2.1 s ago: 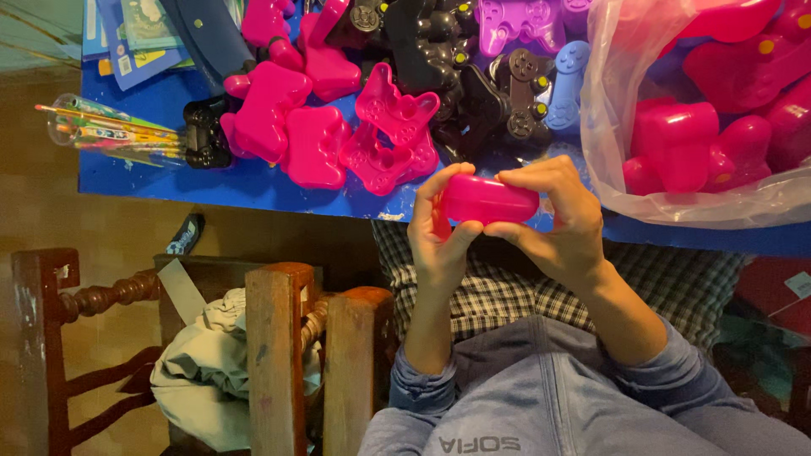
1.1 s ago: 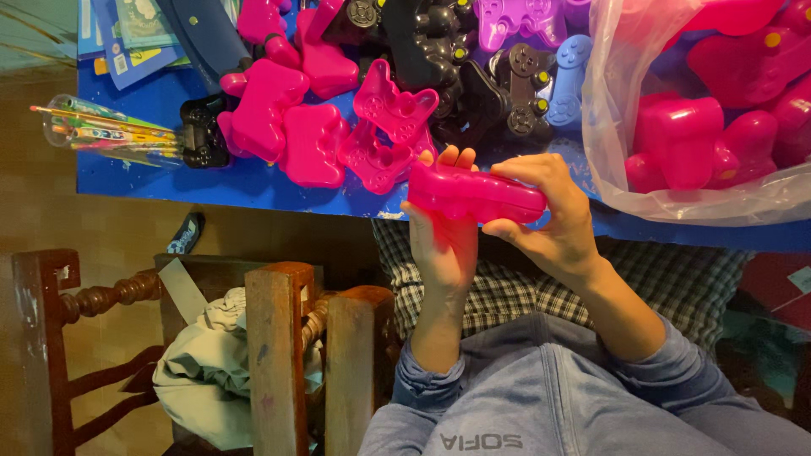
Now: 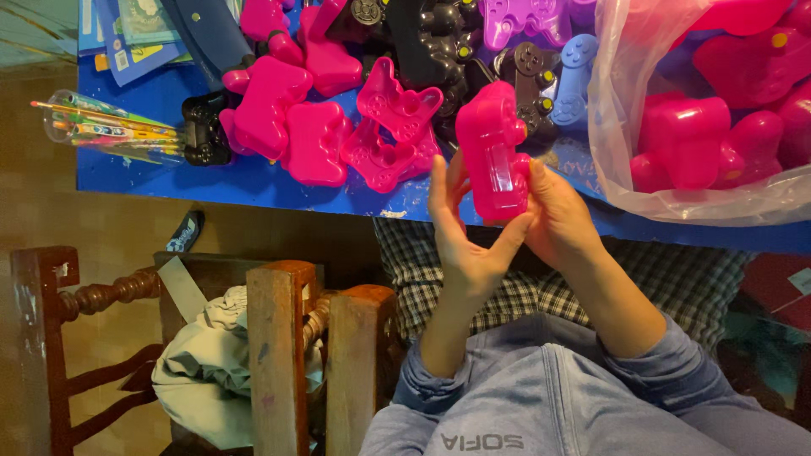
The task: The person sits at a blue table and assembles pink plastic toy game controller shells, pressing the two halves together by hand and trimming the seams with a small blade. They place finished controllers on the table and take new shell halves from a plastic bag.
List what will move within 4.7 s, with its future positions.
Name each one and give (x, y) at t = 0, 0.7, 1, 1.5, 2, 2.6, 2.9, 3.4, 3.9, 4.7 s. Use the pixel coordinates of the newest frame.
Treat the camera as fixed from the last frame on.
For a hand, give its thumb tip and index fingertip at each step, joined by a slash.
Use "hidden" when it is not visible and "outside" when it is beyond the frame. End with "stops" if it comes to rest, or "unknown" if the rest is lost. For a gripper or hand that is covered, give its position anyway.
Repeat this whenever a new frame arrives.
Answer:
assembled pink toy controller: (492, 152) (487, 160) (478, 148) (496, 155) (498, 155) (520, 156) (641, 118) (745, 83) (711, 75) (711, 75)
left hand: (529, 217)/(432, 159) (510, 211)/(436, 183) (509, 201)/(483, 183) (498, 225)/(463, 218) (466, 223)/(404, 220) (491, 207)/(466, 181) (574, 199)/(549, 144) (618, 157)/(596, 92) (576, 152)/(570, 104) (402, 176)/(361, 172)
right hand: (539, 161)/(499, 161) (514, 184)/(478, 176) (547, 181)/(497, 155) (535, 179)/(494, 167) (538, 180)/(492, 157) (570, 187)/(525, 149) (609, 190)/(684, 139) (729, 147)/outside (621, 157)/(695, 82) (446, 160)/(428, 112)

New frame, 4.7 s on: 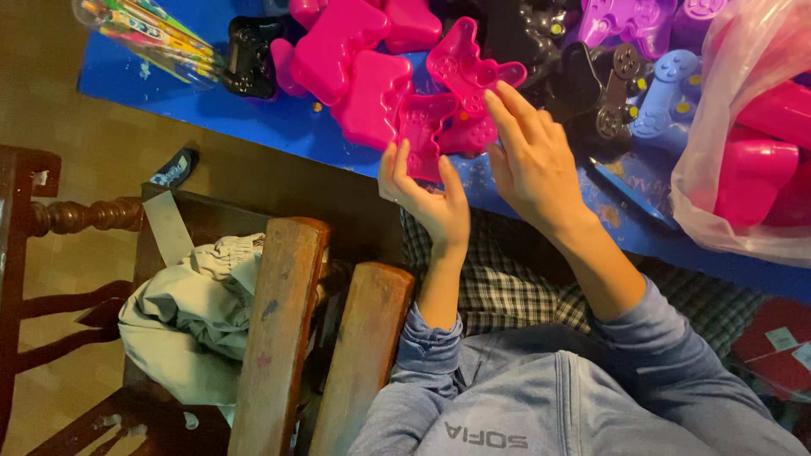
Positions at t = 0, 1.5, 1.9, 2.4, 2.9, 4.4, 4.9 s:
plain pink controller back shell: (374, 99) (490, 153) (485, 155) (485, 155) (491, 162) (483, 178) (478, 175)
pink controller front shell with yellow sticks: (471, 68) (613, 196) (607, 183) (573, 178) (570, 175) (541, 175) (539, 177)
left hand: (444, 157)/(405, 143) (460, 169)/(515, 161) (455, 175)/(501, 164) (454, 173)/(503, 165) (468, 181)/(514, 174) (491, 186)/(478, 197) (529, 185)/(526, 161)
right hand: (493, 151)/(492, 97) (655, 219)/(620, 188) (637, 197)/(605, 183) (618, 185)/(590, 172) (613, 184)/(582, 173) (574, 197)/(556, 181) (564, 206)/(555, 188)

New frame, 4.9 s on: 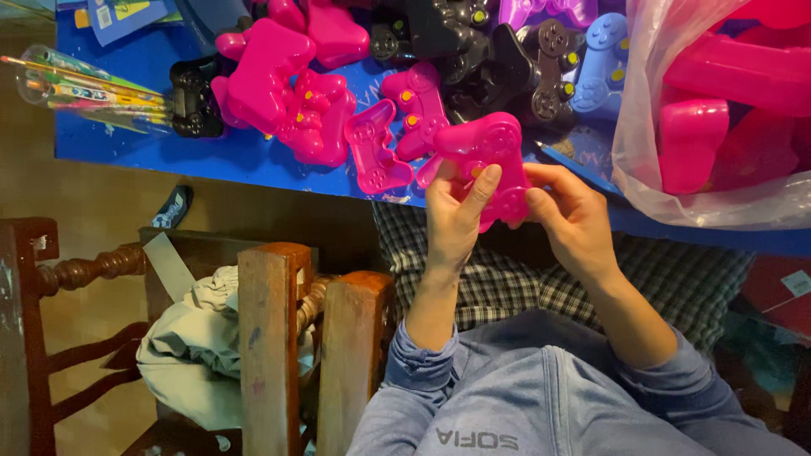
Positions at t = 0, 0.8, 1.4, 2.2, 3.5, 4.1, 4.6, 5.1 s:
plain pink controller back shell: (435, 174) (439, 163) (443, 155) stops
pink controller front shell with yellow sticks: (488, 168) (479, 181) (477, 182) (480, 185) stops
small blue-handled craft knife: hidden (569, 159) (536, 197) (529, 195) (507, 198) stops
left hand: (490, 174)/(485, 149) (492, 190)/(475, 156) (493, 195)/(474, 161) (502, 203)/(477, 163) (501, 208)/(470, 168) stops
right hand: (530, 189)/(520, 171) (571, 173)/(569, 144) (536, 199)/(533, 174) (525, 191)/(532, 185) (522, 204)/(526, 199) stops

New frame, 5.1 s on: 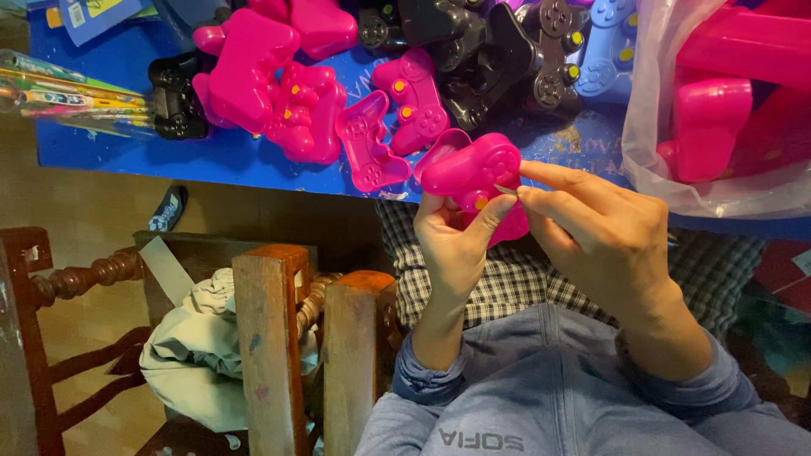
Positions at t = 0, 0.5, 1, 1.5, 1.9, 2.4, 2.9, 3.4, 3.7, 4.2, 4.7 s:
pink controller front shell with yellow sticks: (479, 182) (481, 184) (481, 183) (481, 185) (483, 186) (479, 190) (474, 192) (472, 191) (484, 189) (489, 183) (511, 158)
small blue-handled craft knife: (512, 191) (515, 189) (517, 191) (519, 191) (524, 192) (526, 198) (523, 197) (524, 196) (575, 175) (547, 173) (581, 135)
left hand: (505, 202)/(474, 162) (509, 201)/(480, 163) (508, 202)/(476, 161) (510, 206)/(477, 163) (514, 209)/(481, 167) (512, 218)/(483, 177) (507, 218)/(481, 187) (507, 214)/(476, 177) (497, 193)/(475, 158) (502, 192)/(478, 152) (518, 172)/(527, 111)
right hand: (529, 200)/(534, 197) (528, 200)/(535, 194) (531, 199)/(538, 198) (530, 196)/(543, 197) (539, 200)/(548, 197) (537, 205)/(545, 201) (533, 207)/(534, 199) (541, 207)/(538, 200) (581, 189)/(585, 179) (544, 182)/(554, 173) (524, 143)/(522, 112)

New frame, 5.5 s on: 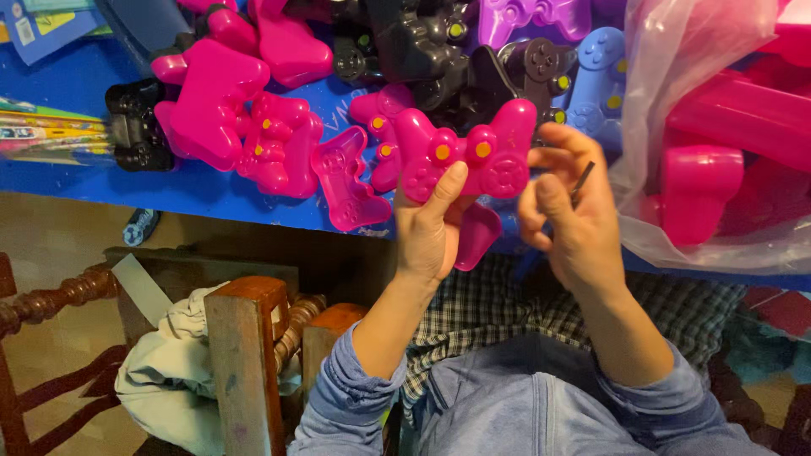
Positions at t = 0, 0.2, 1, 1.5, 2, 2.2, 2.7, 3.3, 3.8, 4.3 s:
pink controller front shell with yellow sticks: (465, 156) (462, 163) (472, 146) (486, 161) (490, 176) stops
small blue-handled craft knife: (582, 180) (565, 180) (544, 189) (535, 200) (509, 219) (503, 220) (499, 229) (502, 226) stops
left hand: (457, 171)/(448, 144) (455, 171)/(439, 145) (468, 187)/(467, 160) (469, 180)/(483, 153) (463, 163)/(491, 136) stops
right hand: (548, 177)/(547, 142) (554, 185)/(566, 172) (549, 200)/(550, 181) (548, 201)/(547, 195) (523, 219)/(520, 214) (519, 219)/(514, 217) stops

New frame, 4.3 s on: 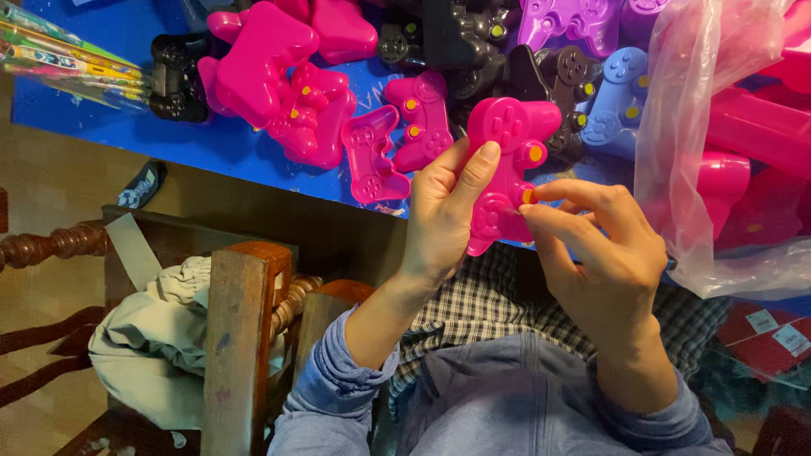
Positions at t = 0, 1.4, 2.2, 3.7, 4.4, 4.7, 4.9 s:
pink controller front shell with yellow sticks: (507, 168) (460, 178) (454, 195) (447, 197) (449, 201) stops
small blue-handled craft knife: (517, 212) (528, 175) (514, 197) (499, 204) (504, 194) (507, 194) (501, 199)
left hand: (486, 150)/(513, 132) (482, 183)/(465, 155) (471, 198)/(461, 174) (460, 201)/(455, 181) (463, 205)/(445, 180) stops
right hand: (531, 214)/(529, 208) (537, 184)/(544, 175) (525, 204)/(528, 199) (511, 213)/(515, 205) (516, 204)/(516, 198) (516, 200)/(519, 195) (513, 207)/(516, 204)

